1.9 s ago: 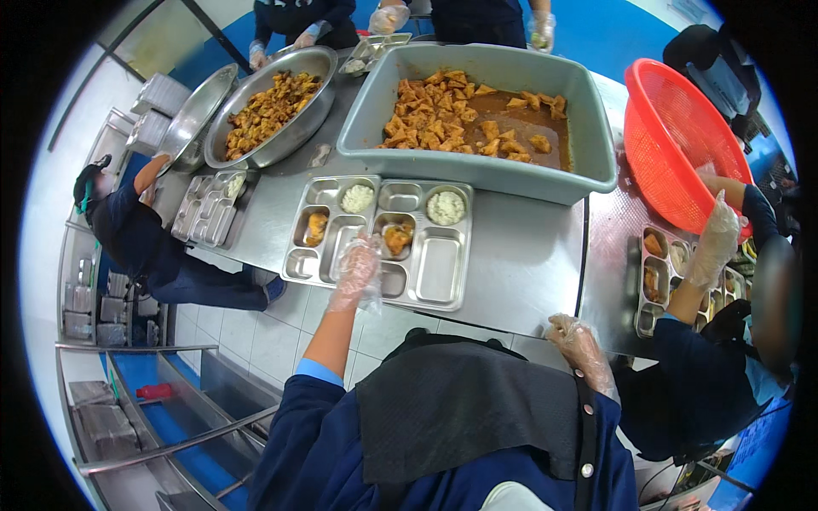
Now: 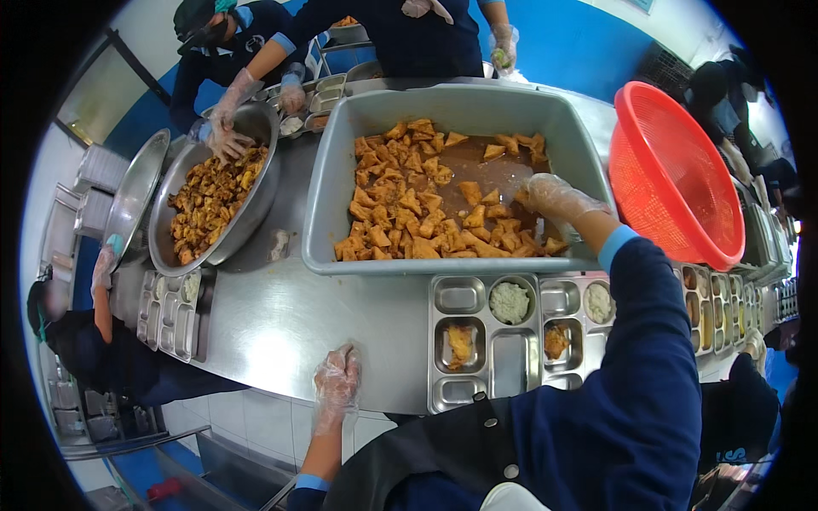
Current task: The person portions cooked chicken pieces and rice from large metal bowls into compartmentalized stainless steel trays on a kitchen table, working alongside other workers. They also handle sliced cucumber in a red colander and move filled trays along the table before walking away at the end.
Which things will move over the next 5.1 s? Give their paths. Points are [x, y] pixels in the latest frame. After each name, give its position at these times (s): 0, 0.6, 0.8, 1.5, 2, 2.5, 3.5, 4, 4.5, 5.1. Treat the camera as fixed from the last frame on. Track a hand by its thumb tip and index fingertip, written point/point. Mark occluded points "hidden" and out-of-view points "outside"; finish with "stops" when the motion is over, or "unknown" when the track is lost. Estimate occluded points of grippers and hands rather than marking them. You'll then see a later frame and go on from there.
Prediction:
steel compartment tray: hidden hidden hidden [182, 351] [182, 351] [182, 351] [314, 359] [356, 353] stops
steel compartment tray: hidden hidden hidden [146, 335] [146, 335] [146, 335] [249, 343] [280, 339] stops
brown tofu piece: hidden [460, 207] [462, 196] [585, 278] [483, 284] [414, 314] [438, 307] stops
left hand: [354, 358]/[350, 346] [345, 365]/[342, 353] [344, 366]/[339, 353] [342, 362]/[338, 349] [341, 361]/[338, 350] [237, 398]/[233, 388] [285, 385]/[288, 360] [164, 317]/[163, 305] [162, 306]/[166, 296] [164, 310]/[168, 303]
right hand: [535, 201]/[530, 192] [483, 224]/[472, 203] [477, 216]/[464, 196] [571, 279]/[575, 274] [485, 298]/[496, 281] [399, 314]/[409, 306] [358, 378]/[385, 358] [261, 327]/[274, 309] [162, 228]/[174, 214] [178, 184]/[184, 193]

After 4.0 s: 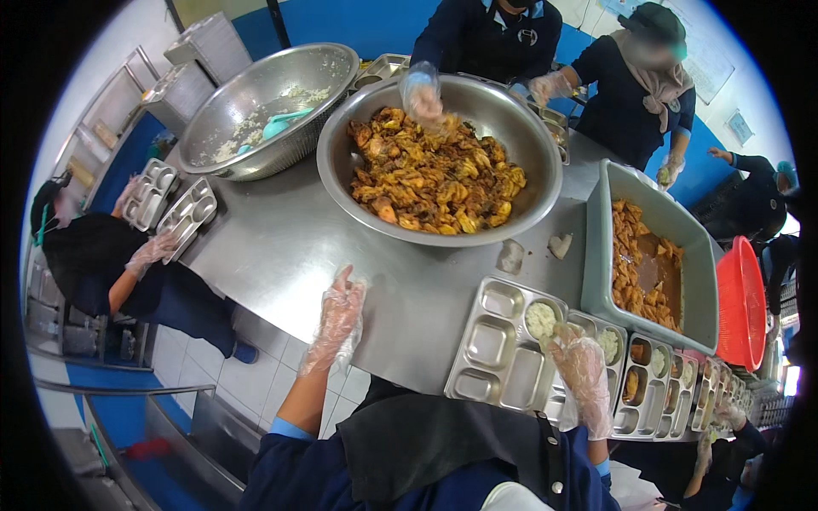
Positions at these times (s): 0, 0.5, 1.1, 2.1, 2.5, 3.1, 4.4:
fried chicken piece: hidden hidden [442, 151] [573, 375] [559, 339] hidden hidden
left hand: [364, 286]/[351, 266] [336, 262]/[339, 250] [334, 268]/[337, 259] [349, 264]/[357, 244] [372, 166]/[374, 159] [380, 167]/[376, 169] [382, 170]/[376, 171]
right hand: [552, 345]/[560, 330] [410, 181]/[419, 167] [466, 145]/[450, 152] [568, 365]/[579, 365] [498, 195]/[489, 183] [484, 185]/[486, 179] [482, 142]/[478, 136]

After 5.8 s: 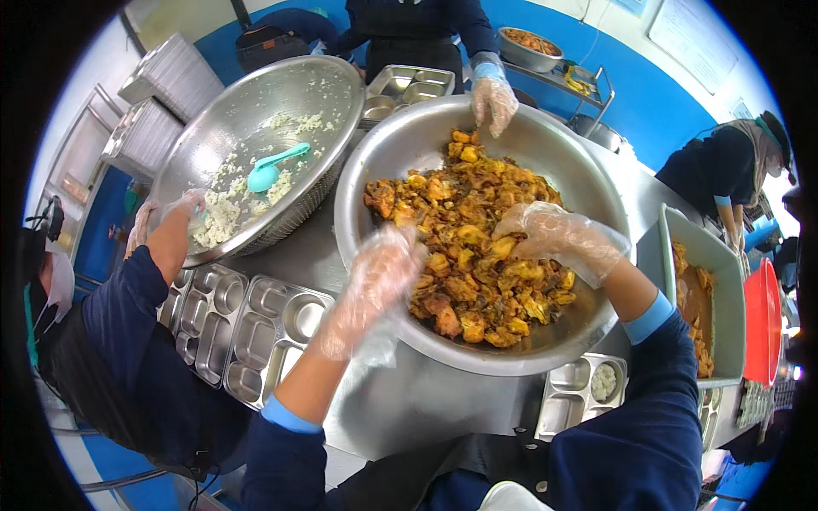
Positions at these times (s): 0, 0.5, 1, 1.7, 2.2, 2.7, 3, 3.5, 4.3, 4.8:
fried chicken piece: hidden hidden hidden hidden [514, 242] [620, 324] [631, 414] [556, 401] [559, 412] [559, 412]
fried chicken piece: hidden hidden [405, 186] [457, 228] [455, 221] [441, 218] [472, 223] [529, 361] [398, 344] [344, 299]
left hand: [419, 251]/[419, 231] [385, 199]/[385, 197] [418, 205]/[416, 193] [461, 213]/[468, 213] [453, 196]/[466, 204] [462, 211]/[464, 208] [499, 246]/[505, 236] [535, 339]/[558, 367] [284, 396]/[282, 375] [286, 373]/[268, 354]
right hand: [519, 255]/[502, 231] [526, 266]/[515, 231] [535, 221]/[518, 218] [530, 239]/[516, 232] [525, 267]/[517, 241] [628, 344]/[619, 310] [632, 413]/[625, 400] [568, 401]/[569, 388] [389, 357]/[387, 341] [320, 317]/[322, 303]

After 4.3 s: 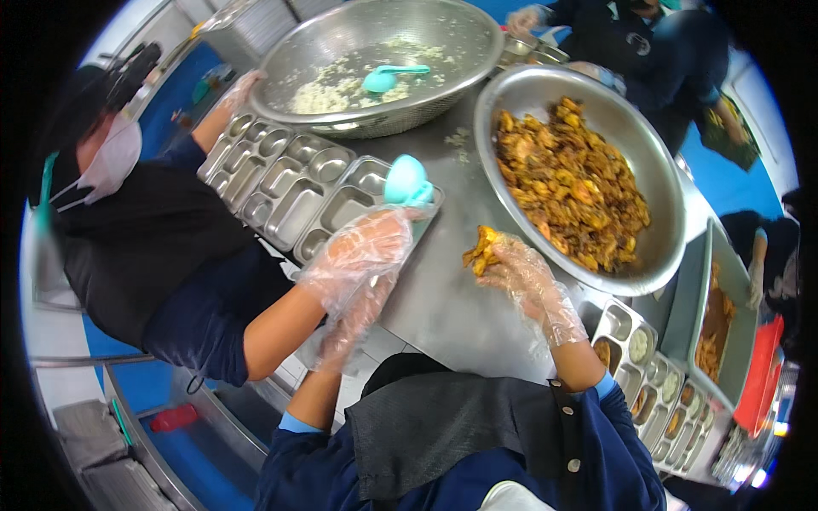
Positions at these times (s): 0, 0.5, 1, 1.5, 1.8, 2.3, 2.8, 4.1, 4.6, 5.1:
steel compartment tray: [364, 220] [366, 225] [402, 253] [393, 247] [396, 246] [396, 246] [427, 259] [544, 341] [539, 338] [562, 348]
fried chicken piece: [483, 252] [438, 197] [465, 226] [479, 253] [502, 268] [493, 276] [435, 266] [550, 337] stops
left hand: [359, 275]/[366, 252] [365, 254]/[348, 235] [389, 274]/[383, 256] [433, 259]/[435, 249] [422, 229]/[421, 224] [405, 226]/[407, 205] [373, 251]/[370, 241] [476, 314]/[475, 300] [449, 314]/[446, 292] [469, 308]/[454, 287]
right hand: [496, 245]/[488, 238] [449, 191]/[444, 185] [477, 218]/[472, 214] [488, 244]/[483, 240] [509, 262]/[507, 255] [499, 269]/[496, 259] [434, 268]/[432, 256] [701, 369]/[701, 366] [688, 317]/[689, 315] [690, 322]/[692, 312]

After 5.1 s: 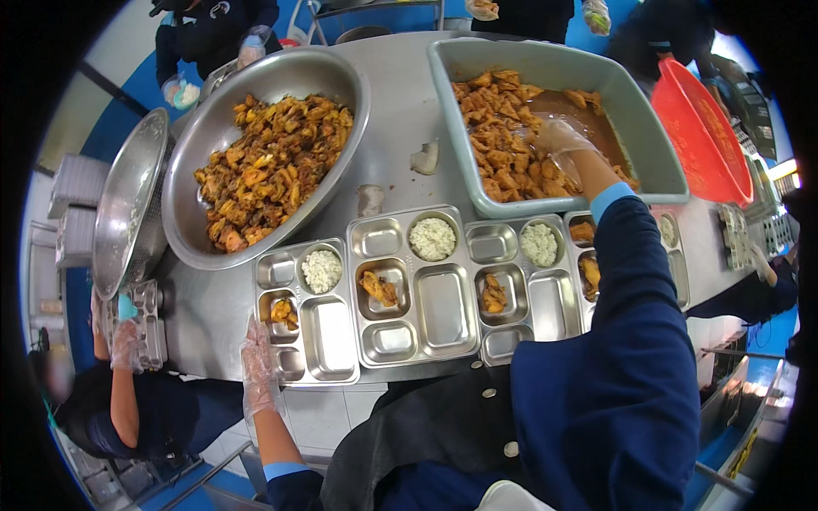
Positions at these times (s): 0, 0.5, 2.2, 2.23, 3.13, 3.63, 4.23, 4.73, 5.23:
handful of brown tofu pieces: [537, 138] [507, 230] [387, 212] [386, 216] [293, 265] stops
handful of brown tofu pieces: hidden hidden hidden hidden hidden hidden [493, 171] [508, 166] [224, 252]
left hand: [261, 324]/[253, 315] [262, 324]/[254, 311] [287, 319]/[280, 308] [285, 318]/[279, 306] [245, 382]/[234, 370] [241, 386]/[230, 376] [255, 397]/[244, 389] [247, 379]/[235, 369] [187, 332]/[177, 326]
right hand: [543, 149]/[539, 138] [507, 235]/[517, 232] [394, 228]/[390, 201] [391, 233]/[388, 208] [304, 262]/[302, 253] [515, 165]/[512, 139] [512, 167]/[504, 154] [510, 168]/[496, 151] [230, 267]/[225, 241]

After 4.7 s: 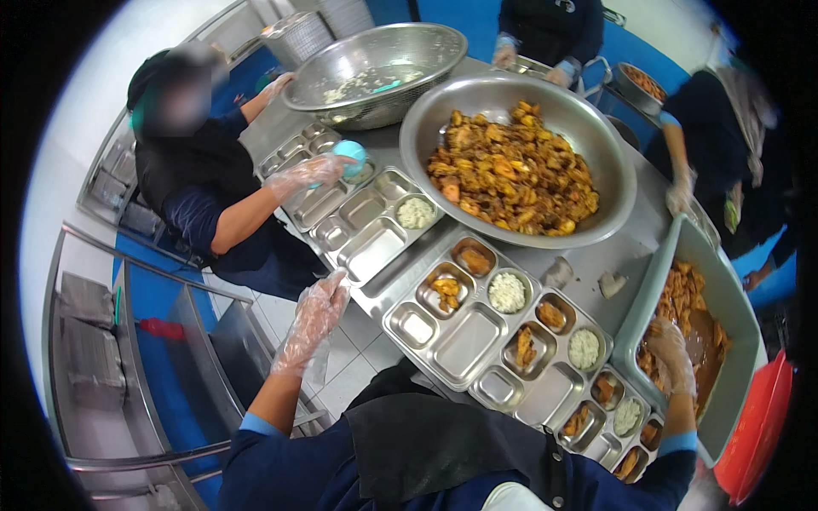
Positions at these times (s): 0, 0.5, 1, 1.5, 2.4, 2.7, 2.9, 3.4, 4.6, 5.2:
handful of brown tofu pieces: [652, 339] [448, 196] [372, 161] [342, 156] stops
brown tofu piece: hidden hidden hidden hidden [665, 342] [692, 327] [660, 284] [338, 158] hidden [304, 126]
left hand: [344, 291]/[342, 274] [319, 201]/[314, 188] [329, 198]/[329, 195] [316, 198]/[312, 196] [305, 246]/[295, 239] [301, 242]/[293, 235] [305, 227]/[302, 219] [290, 238]/[289, 229] [260, 275]/[260, 269] [300, 184]/[297, 175]
right hand: [652, 341]/[654, 321] [440, 210]/[452, 189] [367, 172]/[371, 160] [368, 162]/[384, 150] [657, 350]/[659, 346] [697, 339]/[696, 326] [668, 305]/[669, 287] [366, 163]/[373, 157] [323, 133]/[327, 132] [323, 164]/[326, 157]

